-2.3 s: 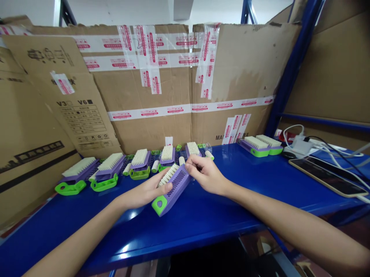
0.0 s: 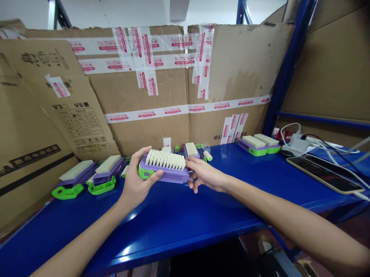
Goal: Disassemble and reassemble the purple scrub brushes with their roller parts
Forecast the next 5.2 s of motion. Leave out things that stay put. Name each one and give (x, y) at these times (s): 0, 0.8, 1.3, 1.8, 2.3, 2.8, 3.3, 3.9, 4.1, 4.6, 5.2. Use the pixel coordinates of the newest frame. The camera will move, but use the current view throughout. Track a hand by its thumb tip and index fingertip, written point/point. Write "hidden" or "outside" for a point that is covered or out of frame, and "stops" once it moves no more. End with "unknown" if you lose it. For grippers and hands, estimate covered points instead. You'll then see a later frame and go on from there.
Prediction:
purple scrub brush with white bristles: (165, 167) (163, 167) (162, 168) (161, 167) (160, 167) (158, 165) (153, 161) (149, 160) (149, 160) (146, 159) (142, 155)
green U-shaped brush end cap: (144, 172) (141, 172) (140, 173) (139, 171) (138, 171) (135, 169) (131, 166) (127, 164) (127, 165) (124, 164) (117, 162)
clear insert with green end tab: hidden hidden hidden hidden hidden (185, 170) (188, 170) (190, 170) (190, 172) (193, 175) (198, 180)
left hand: (162, 167)/(150, 148) (161, 169)/(147, 148) (160, 170)/(146, 149) (159, 167)/(144, 148) (158, 167)/(144, 148) (155, 165)/(140, 148) (148, 161)/(134, 146) (143, 157)/(130, 146) (143, 157)/(130, 146) (138, 155)/(127, 147) (131, 153)/(120, 145)
right hand: (180, 162)/(181, 166) (183, 160)/(183, 167) (182, 163)/(182, 169) (182, 164)/(182, 168) (183, 165)/(181, 165) (185, 163)/(182, 165) (188, 163)/(183, 166) (189, 163)/(186, 167) (188, 164)/(186, 169) (192, 164)/(191, 170) (195, 173)/(196, 179)

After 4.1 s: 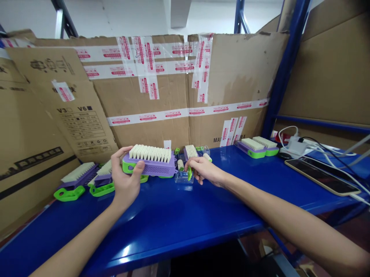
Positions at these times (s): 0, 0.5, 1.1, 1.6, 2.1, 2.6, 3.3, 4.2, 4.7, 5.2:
purple scrub brush with white bristles: (150, 162) (147, 161) (144, 158) (145, 158) (148, 160) (153, 163) (159, 167) (167, 165) (167, 163) (165, 163)
green U-shaped brush end cap: (129, 167) (126, 165) (120, 164) (122, 164) (126, 165) (131, 166) (138, 169) (147, 176) stops
clear insert with green end tab: (190, 174) (192, 176) (197, 182) (202, 188) stops
left hand: (144, 159)/(132, 149) (139, 157)/(129, 149) (133, 155)/(122, 148) (134, 156)/(123, 148) (139, 158)/(129, 149) (144, 159)/(137, 149) (153, 164)/(146, 150) (163, 171)/(156, 152) (165, 172)/(155, 152) (164, 172)/(153, 152)
right hand: (188, 166)/(186, 171) (192, 166)/(190, 172) (195, 175)/(196, 181) (199, 182)/(201, 185) (199, 180)/(201, 182) (196, 168)/(197, 172) (173, 193)/(175, 160) (181, 171)/(182, 150) (179, 172)/(184, 151) (179, 173)/(185, 149)

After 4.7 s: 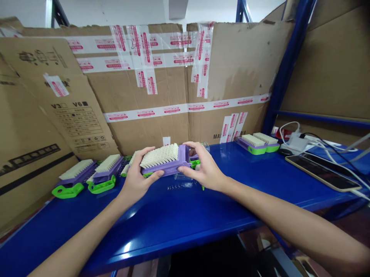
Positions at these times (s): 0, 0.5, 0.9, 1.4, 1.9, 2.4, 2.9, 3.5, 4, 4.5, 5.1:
purple scrub brush with white bristles: (165, 160) (164, 160) (163, 160) (165, 163) (166, 166) (166, 167) (167, 168) (169, 169) (169, 162) (167, 159) (164, 162)
left hand: (164, 169)/(154, 149) (163, 169)/(151, 148) (163, 169)/(150, 148) (167, 174)/(156, 151) (169, 178)/(155, 154) (169, 179)/(156, 156) (169, 180)/(156, 159) (169, 180)/(158, 161) (170, 170)/(158, 152) (165, 162)/(165, 160) (158, 159)/(162, 149)
right hand: (178, 169)/(183, 147) (178, 170)/(185, 145) (178, 169)/(180, 142) (178, 174)/(177, 150) (176, 177)/(173, 156) (177, 175)/(175, 160) (177, 173)/(176, 164) (178, 169)/(178, 167) (181, 165)/(181, 160) (175, 174)/(177, 159) (172, 183)/(170, 158)

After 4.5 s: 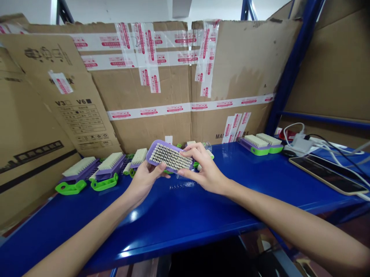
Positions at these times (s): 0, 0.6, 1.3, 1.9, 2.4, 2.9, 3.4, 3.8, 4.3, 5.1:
purple scrub brush with white bristles: (170, 158) (167, 160) (164, 165) (161, 165) (167, 169) (164, 171) (166, 170) (162, 168) (166, 171) (164, 174)
green U-shaped brush end cap: hidden hidden hidden (158, 144) (158, 146) (159, 148) (159, 147) (156, 149) (181, 175) (178, 171)
left hand: (168, 161)/(167, 159) (161, 157)/(165, 148) (166, 162)/(166, 152) (166, 163)/(163, 155) (167, 164)/(164, 156) (167, 168)/(163, 153) (163, 166)/(162, 155) (167, 169)/(157, 154) (174, 181)/(172, 166) (177, 187)/(173, 163)
right hand: (178, 173)/(180, 158) (175, 182)/(173, 156) (173, 191)/(170, 162) (173, 187)/(168, 164) (175, 185)/(172, 159) (174, 190)/(170, 159) (174, 191)/(171, 159) (175, 190)/(172, 160) (173, 184)/(179, 152) (172, 173)/(175, 161)

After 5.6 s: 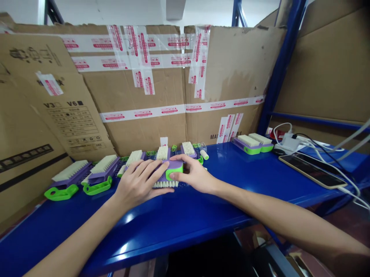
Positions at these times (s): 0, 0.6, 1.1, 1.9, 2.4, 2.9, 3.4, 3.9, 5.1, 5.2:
green U-shaped brush end cap: (174, 173) (175, 169) (176, 172) (180, 176) (181, 175) (177, 173) (176, 174) (177, 176) (181, 176) (182, 176)
right hand: (167, 177)/(170, 161) (172, 173)/(174, 156) (175, 176)/(170, 159) (177, 176)/(172, 161) (179, 176)/(175, 164) (174, 175)/(174, 162) (170, 178)/(172, 163) (172, 180)/(172, 163) (180, 178)/(173, 162) (178, 177)/(173, 162)

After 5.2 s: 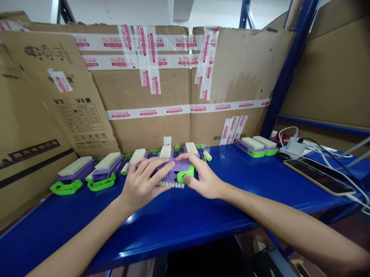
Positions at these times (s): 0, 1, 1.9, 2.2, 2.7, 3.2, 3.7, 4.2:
purple scrub brush with white bristles: (169, 172) (168, 174) (166, 173) (164, 171) (159, 162) (157, 159) (150, 159) (145, 157)
green U-shaped brush end cap: (186, 175) (186, 175) (189, 168) (190, 165) (189, 166) (182, 167) (185, 166) (176, 189)
left hand: (174, 182)/(174, 163) (174, 184)/(173, 163) (172, 182)/(168, 160) (171, 181)/(163, 156) (161, 169)/(151, 146) (158, 164)/(149, 147) (143, 154)/(146, 163) (128, 150)/(147, 155)
right hand: (182, 177)/(177, 161) (182, 177)/(177, 162) (187, 169)/(180, 160) (187, 168)/(182, 157) (186, 165)/(183, 163) (181, 165)/(186, 174) (181, 170)/(174, 161) (177, 196)/(174, 187)

